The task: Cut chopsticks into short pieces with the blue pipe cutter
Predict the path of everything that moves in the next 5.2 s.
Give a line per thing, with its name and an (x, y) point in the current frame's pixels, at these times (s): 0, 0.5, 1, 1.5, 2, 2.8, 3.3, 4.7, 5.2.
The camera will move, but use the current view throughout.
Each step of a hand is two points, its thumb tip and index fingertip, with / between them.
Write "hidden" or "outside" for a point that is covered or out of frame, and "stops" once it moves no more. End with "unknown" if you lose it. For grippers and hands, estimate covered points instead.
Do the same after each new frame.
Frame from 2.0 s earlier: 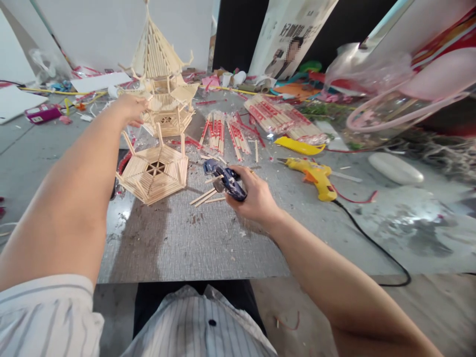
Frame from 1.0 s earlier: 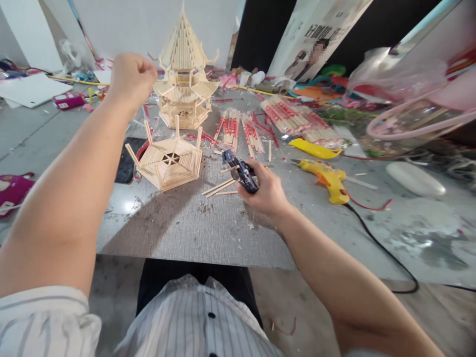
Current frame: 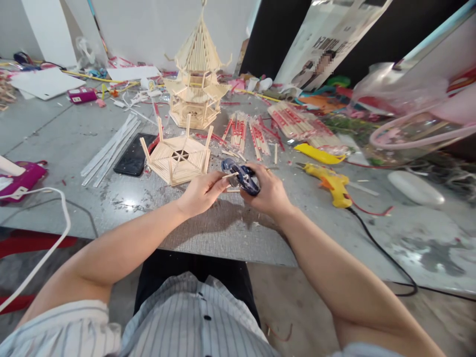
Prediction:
short wooden chopstick piece: (231, 176) (222, 176) (224, 174) (223, 175) (222, 174) stops
left hand: (230, 182)/(226, 191) (230, 182)/(228, 186) (227, 179)/(221, 188) (228, 177)/(218, 189) (225, 177)/(218, 191) stops
right hand: (245, 191)/(241, 169) (244, 190)/(239, 169) (245, 191)/(239, 171) (244, 192)/(243, 182) stops

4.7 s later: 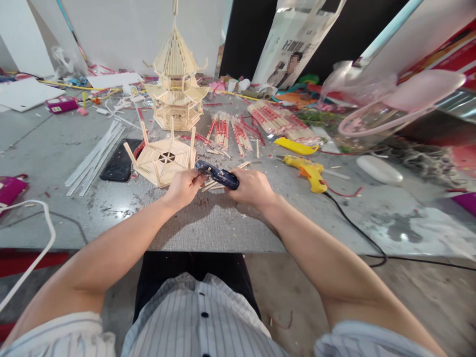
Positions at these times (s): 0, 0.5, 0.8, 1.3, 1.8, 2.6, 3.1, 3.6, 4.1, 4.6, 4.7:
blue pipe cutter: (221, 177) (221, 175) (227, 165) (224, 172) (225, 169) (240, 156) (250, 154) (248, 154) (239, 160) stops
left hand: (204, 176)/(201, 187) (207, 175)/(203, 187) (208, 174)/(201, 186) (207, 175)/(200, 183) (208, 175)/(205, 186) (194, 185)/(198, 183) (199, 184)/(197, 186) (197, 179)/(197, 185) (200, 185)/(198, 186) (203, 186)/(201, 190) (204, 188)/(202, 191)
right hand: (228, 187)/(229, 179) (228, 187)/(230, 180) (231, 179)/(235, 165) (230, 184)/(225, 166) (230, 181)/(228, 165) (239, 170)/(244, 156) (242, 165)/(261, 158) (240, 166)/(259, 158) (231, 170)/(248, 158) (235, 168)/(253, 160) (234, 169)/(253, 162)

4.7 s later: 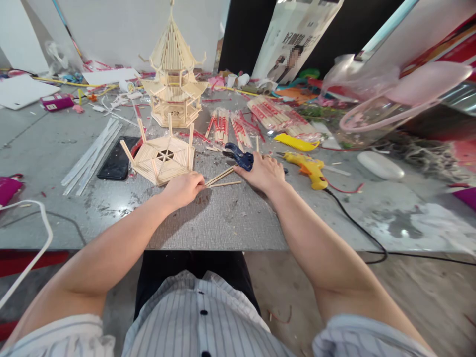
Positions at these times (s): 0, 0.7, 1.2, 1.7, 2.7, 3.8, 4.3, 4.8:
short wooden chopstick piece: hidden (207, 181) (210, 180) (213, 183) (213, 181) hidden hidden (203, 170)
short wooden chopstick piece: hidden hidden hidden hidden hidden hidden (203, 140) (212, 172)
left hand: (203, 186)/(200, 190) (203, 184)/(202, 187) (206, 183)/(204, 187) (210, 186)/(211, 188) (209, 184)/(207, 190) (206, 186)/(205, 192) (206, 185)/(206, 190) (203, 173)/(202, 180)
right hand: (233, 166)/(253, 159) (234, 166)/(245, 151) (215, 186)/(211, 184) (216, 183)/(214, 186) (219, 180)/(216, 182) (213, 148)/(210, 149) (207, 146)/(204, 141) (211, 173)/(213, 170)

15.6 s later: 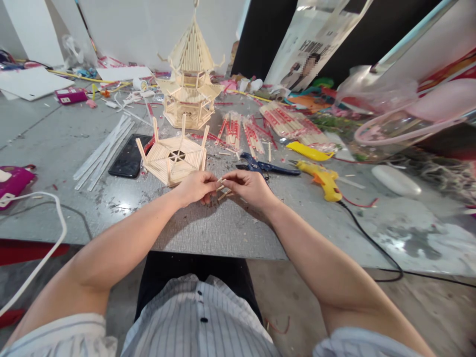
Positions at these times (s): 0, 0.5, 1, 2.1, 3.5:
short wooden chopstick piece: (220, 179) (220, 179) (222, 180) (213, 95) (197, 112)
right hand: (222, 183)/(218, 182) (222, 183)/(219, 182) (223, 182)/(221, 180) (216, 97)/(215, 98) (196, 120)/(198, 113)

